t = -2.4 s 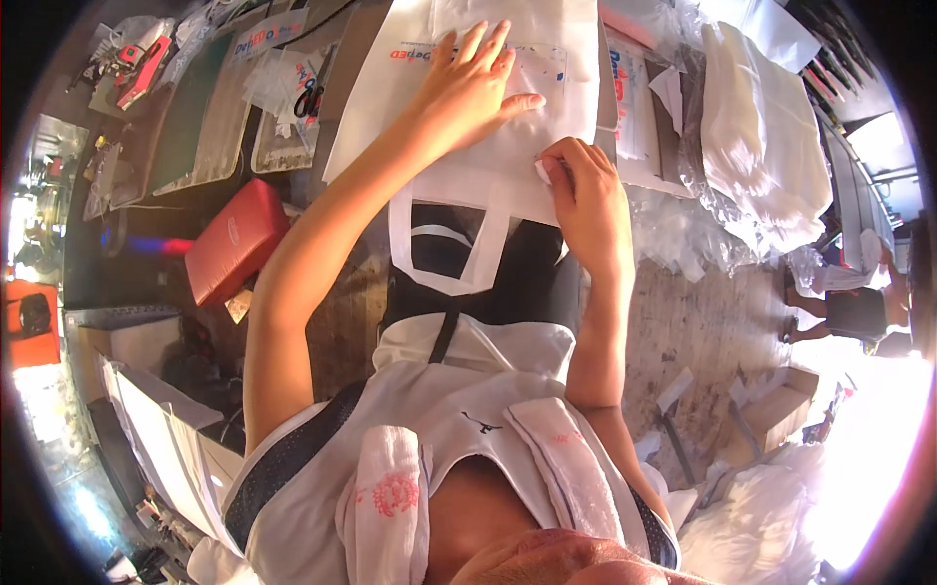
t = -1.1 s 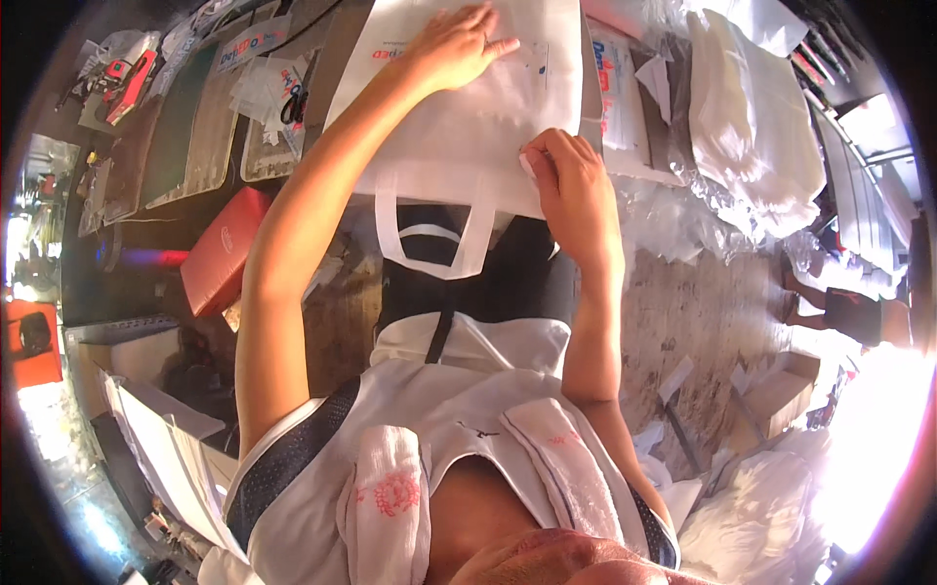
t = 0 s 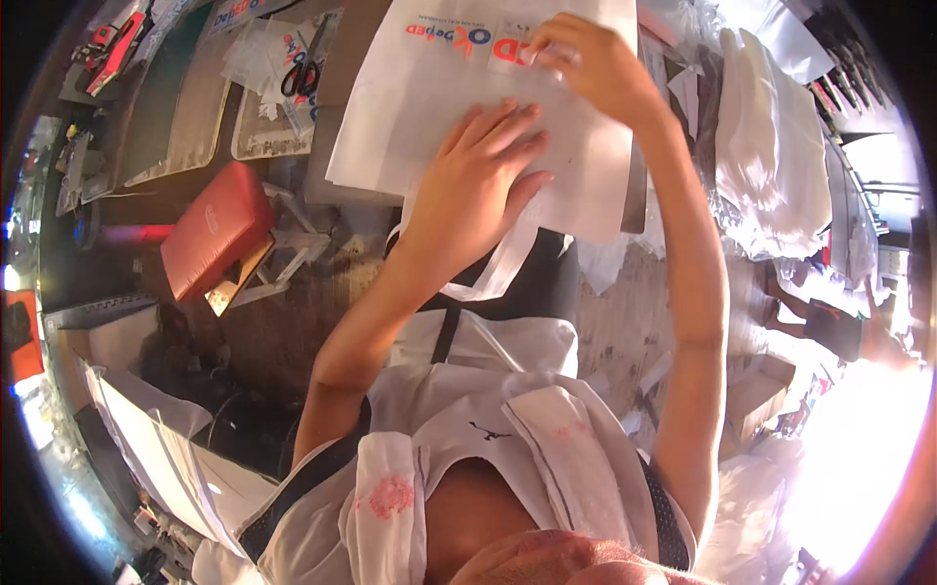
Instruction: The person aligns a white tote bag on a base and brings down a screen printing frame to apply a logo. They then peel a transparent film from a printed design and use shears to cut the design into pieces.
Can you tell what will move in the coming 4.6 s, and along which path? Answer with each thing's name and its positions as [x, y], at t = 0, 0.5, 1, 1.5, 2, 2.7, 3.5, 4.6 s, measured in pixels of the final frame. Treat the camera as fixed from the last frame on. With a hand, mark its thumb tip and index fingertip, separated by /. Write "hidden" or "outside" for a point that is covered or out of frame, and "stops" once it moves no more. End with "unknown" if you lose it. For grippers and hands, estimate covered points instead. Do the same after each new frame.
small white cloth: [548, 58] [556, 47] [585, 48] [589, 63] [590, 77] [590, 86] [563, 71] [691, 237]
left hand: [543, 178]/[542, 141] [544, 175]/[543, 139] [540, 174]/[542, 140] [538, 174]/[541, 139] [536, 173]/[540, 137] [532, 172]/[541, 138] [532, 175]/[541, 140] [386, 163]/[359, 133]
right hand: [547, 45]/[545, 38] [567, 40]/[565, 30] [589, 44]/[590, 37] [591, 66]/[589, 58] [595, 76]/[593, 68] [597, 73]/[596, 64] [563, 62]/[562, 50] [694, 196]/[689, 193]

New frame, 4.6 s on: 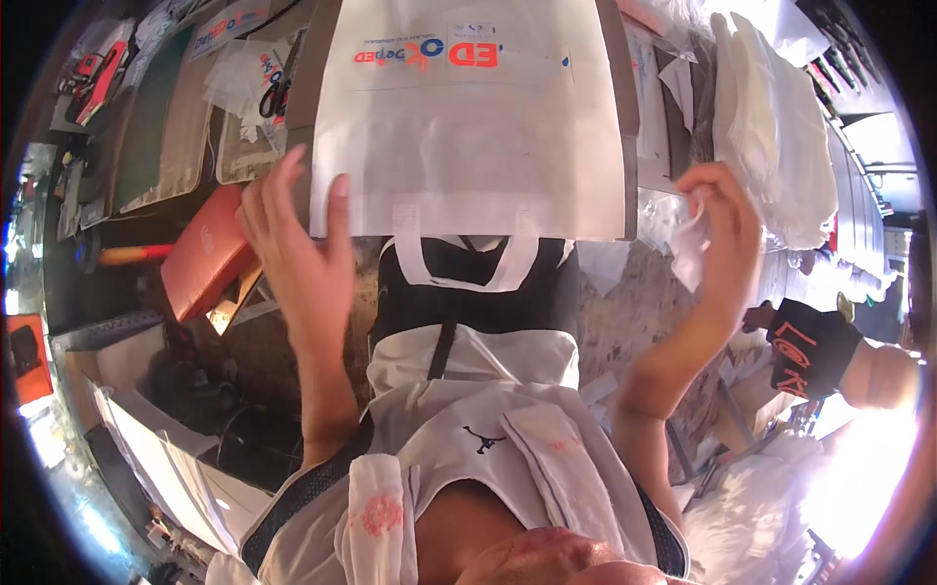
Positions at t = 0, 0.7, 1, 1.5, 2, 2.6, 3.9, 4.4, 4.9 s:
white tote bag with logo: [468, 110] [481, 99] [485, 124] [485, 134] [478, 95] [489, 206] [473, 108] stops
small white cloth: [690, 241] [661, 278] [648, 294] [663, 344] [638, 274] [661, 343] [695, 223] [650, 210] [633, 209]
left hand: [357, 183]/[327, 154] [305, 183]/[310, 122] [342, 191]/[346, 194] [304, 200]/[299, 197] [331, 121]/[302, 129] [332, 271]/[344, 233] [307, 173]/[293, 133] [329, 173]/[305, 153] [353, 173]/[322, 146]
right hand: [691, 196]/[686, 193] [672, 193]/[681, 201] [643, 217]/[661, 232] [684, 223]/[686, 237] [628, 173]/[639, 180] [669, 299]/[673, 302] [659, 199]/[666, 194] [621, 188]/[630, 183] [616, 190]/[623, 168]

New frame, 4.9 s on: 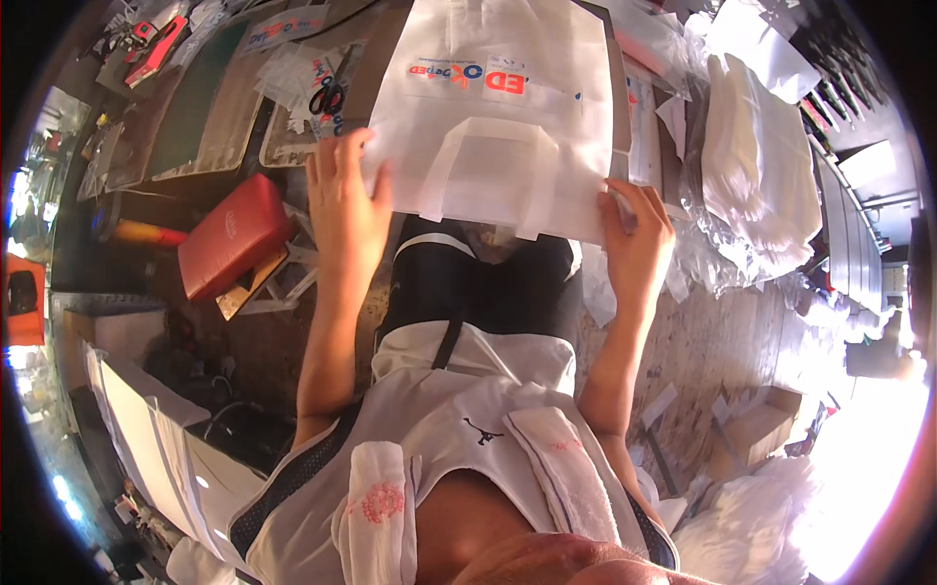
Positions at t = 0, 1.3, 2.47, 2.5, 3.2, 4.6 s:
black-handled shears: [331, 91] [334, 90] [514, 287] [507, 308] [444, 365] [413, 340]
printed DepED transfer sheet: [318, 121] [318, 121] [318, 121] [318, 121] [333, 114] [286, 117]
small white cloth: [624, 214] [658, 238] [286, 229] [272, 228] [349, 161] [279, 179]
left hand: [394, 163]/[373, 136] [347, 96]/[317, 87] [266, 248]/[279, 230] [261, 241]/[273, 225] [356, 163]/[352, 143] [273, 151]/[276, 143]
right hand: [610, 197]/[616, 179] [685, 248]/[691, 225] [520, 286]/[508, 283] [522, 296]/[514, 291] [441, 379]/[427, 354] [434, 368]/[406, 354]

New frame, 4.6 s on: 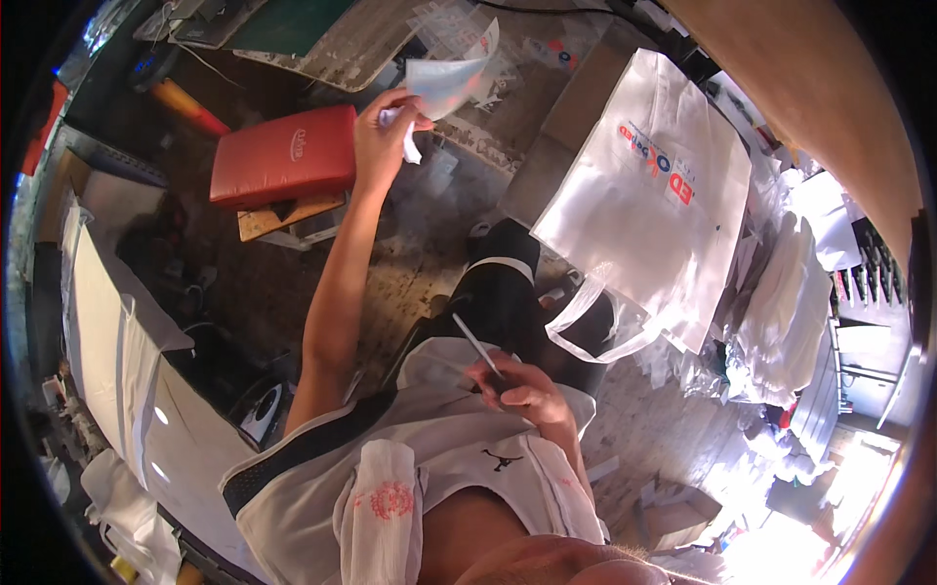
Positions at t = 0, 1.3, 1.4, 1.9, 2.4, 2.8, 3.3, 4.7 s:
black-handled shears: [490, 366] [727, 331] [730, 342] [716, 377] [716, 391] [717, 386] [739, 429] [630, 385]
printed DepED transfer sheet: [454, 76] [679, 334] [674, 351] [685, 355] [695, 351] [689, 346] [699, 346] [666, 284]
small white cloth: [403, 132] [575, 318] [594, 327] [597, 328] [589, 325] [575, 317] [604, 211] [516, 258]
left hand: [414, 100]/[418, 93] [601, 370]/[606, 330] [619, 375]/[618, 352] [621, 366]/[622, 343] [626, 339]/[625, 323] [616, 319]/[611, 311] [667, 226]/[660, 214] [564, 243]/[555, 230]
right hand: [508, 401]/[470, 373] [709, 328]/[705, 299] [715, 340]/[712, 312] [717, 360]/[719, 351] [715, 376]/[717, 365] [710, 379]/[710, 371] [707, 409]/[721, 406] [602, 385]/[609, 360]

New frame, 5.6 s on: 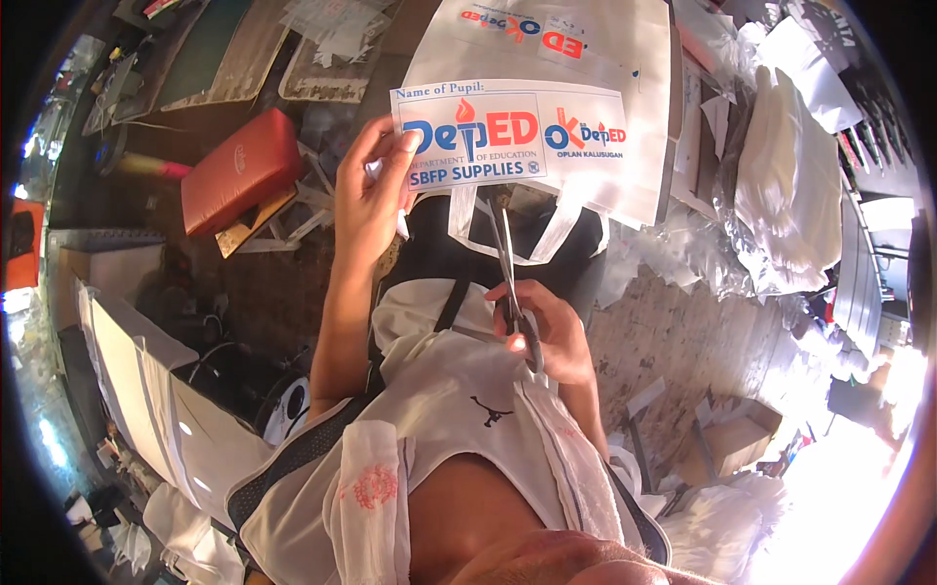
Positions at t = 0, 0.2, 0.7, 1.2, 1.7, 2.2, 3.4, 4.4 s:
black-handled shears: [511, 285] [510, 279] [503, 272] [703, 240] [701, 228] [687, 249] [665, 227] [572, 303]
printed DepED transfer sheet: [509, 136] [508, 135] [512, 140] [458, 192] [556, 238] [546, 196] [549, 172] [541, 160]
small white cloth: [376, 171] [374, 170] [379, 177] [356, 97] [449, 172] [447, 132] [489, 284] [498, 271]
left hand: [413, 136]/[414, 124] [412, 136]/[413, 124] [417, 140]/[418, 130] [430, 111]/[438, 107] [515, 218]/[531, 155] [502, 173]/[504, 133] [529, 212]/[544, 228] [547, 199]/[553, 223]
right hand: [500, 341]/[492, 295] [501, 333]/[493, 290] [486, 313]/[482, 277] [616, 283]/[652, 223] [630, 244]/[661, 210] [638, 246]/[671, 235] [621, 228]/[644, 213] [550, 348]/[557, 318]

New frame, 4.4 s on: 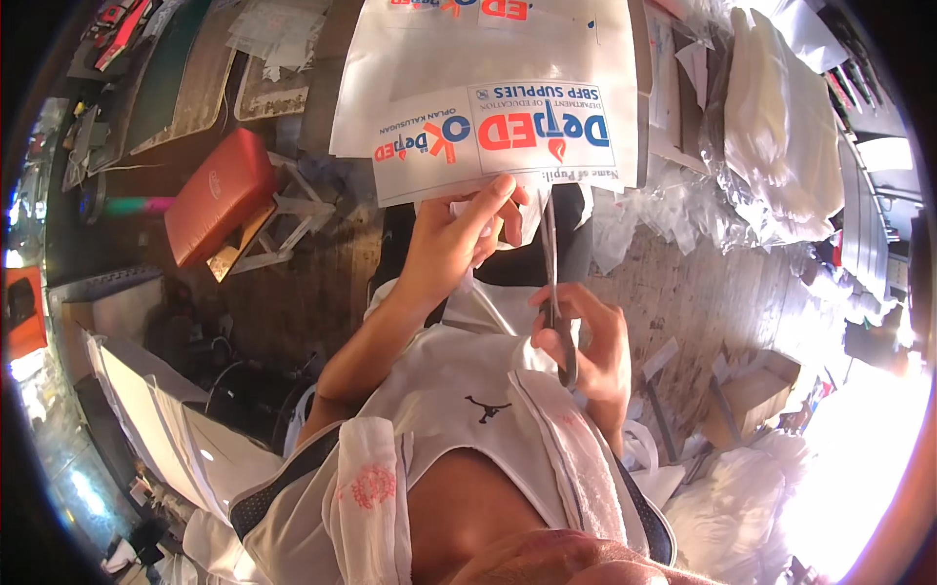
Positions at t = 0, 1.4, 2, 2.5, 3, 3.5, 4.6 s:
black-handled shears: [553, 285] [529, 256] [532, 257] stops
printed DepED transfer sheet: [495, 137] [496, 136] [500, 139] [500, 146] [500, 146] [502, 142] [510, 157]
small white cloth: [466, 263] [467, 210] [470, 210] [478, 221] [476, 221] hidden hidden
left hand: [507, 179]/[520, 202] [506, 177]/[514, 202] [512, 178]/[516, 206] [517, 188]/[520, 215] [516, 189]/[520, 215] [521, 175]/[525, 206] [523, 192]/[520, 216]
right hand: [534, 336]/[540, 301] [506, 287]/[507, 272] [509, 286]/[509, 270] stops

